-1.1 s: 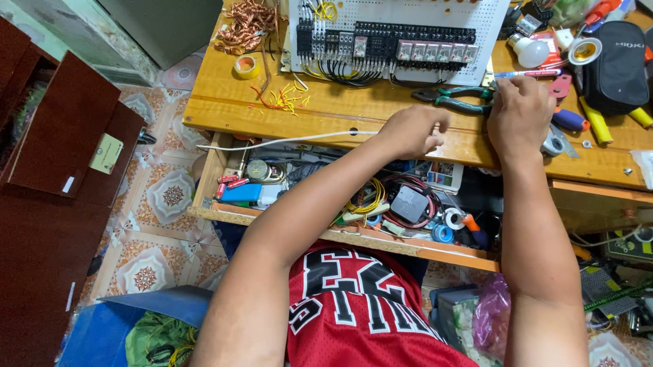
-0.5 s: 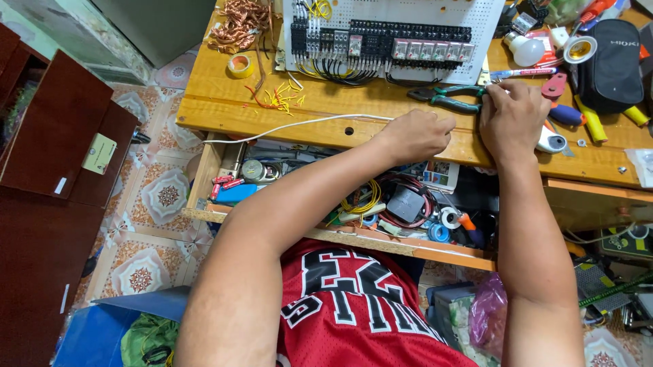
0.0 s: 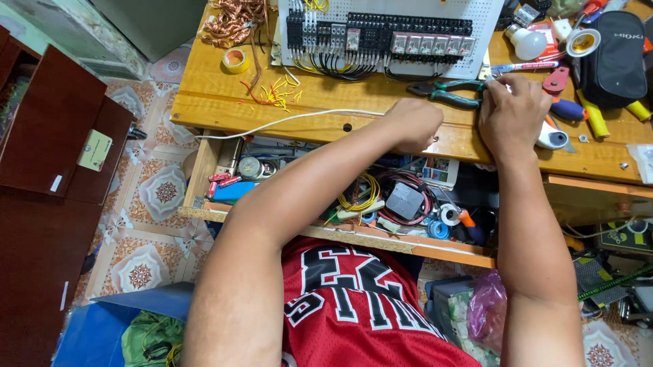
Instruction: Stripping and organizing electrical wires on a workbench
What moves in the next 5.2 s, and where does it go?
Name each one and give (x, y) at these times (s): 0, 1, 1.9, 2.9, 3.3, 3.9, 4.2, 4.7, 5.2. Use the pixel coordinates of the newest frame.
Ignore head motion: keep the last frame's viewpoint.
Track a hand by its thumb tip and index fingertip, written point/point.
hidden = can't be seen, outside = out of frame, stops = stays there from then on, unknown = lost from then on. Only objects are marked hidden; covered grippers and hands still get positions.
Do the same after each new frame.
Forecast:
white insulated copper wire: (321, 112) (321, 128) (322, 125) (336, 131) (319, 128) (292, 161) (285, 139) (296, 143) (294, 148)
silver utility knife: (550, 133) (524, 128) stops
left hand: (420, 127)/(422, 135) (426, 138)/(420, 143) (407, 125)/(401, 128) (331, 134)/(333, 130) (304, 121)/(302, 120) (276, 154)/(276, 156) (269, 141)/(268, 138) stops
right hand: (488, 91)/(487, 87) (491, 90)/(490, 79) (420, 139)/(440, 150) (315, 173)/(326, 188) (285, 164)/(297, 181) (167, 242)/(192, 243) (181, 242)/(211, 240) (316, 164)/(319, 147) (295, 162)/(285, 173)

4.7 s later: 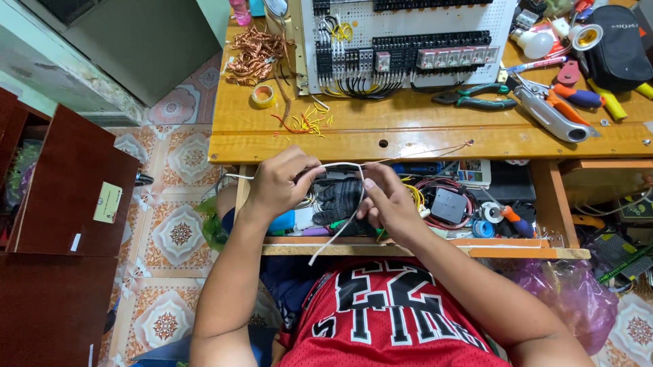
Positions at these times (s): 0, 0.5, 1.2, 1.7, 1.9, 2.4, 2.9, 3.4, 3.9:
white insulated copper wire: (347, 164) (344, 170) (321, 163) (321, 168) (322, 173) (327, 181) (330, 198) (325, 203) (309, 200)
left hand: (322, 167)/(321, 168) (315, 168)/(315, 167) (248, 161)/(246, 161) (247, 156)/(245, 161) (247, 178)/(246, 184) (298, 199)/(292, 186) (301, 199)/(315, 222) (296, 207)/(306, 235) (278, 209)/(292, 237)
right hand: (367, 182)/(364, 165) (344, 183)/(334, 195) (291, 176)/(287, 197) (315, 217)/(318, 222) (340, 162)/(338, 148) (330, 185)/(328, 183) (331, 202)/(336, 200) (328, 209)/(338, 207) (312, 206)/(319, 201)

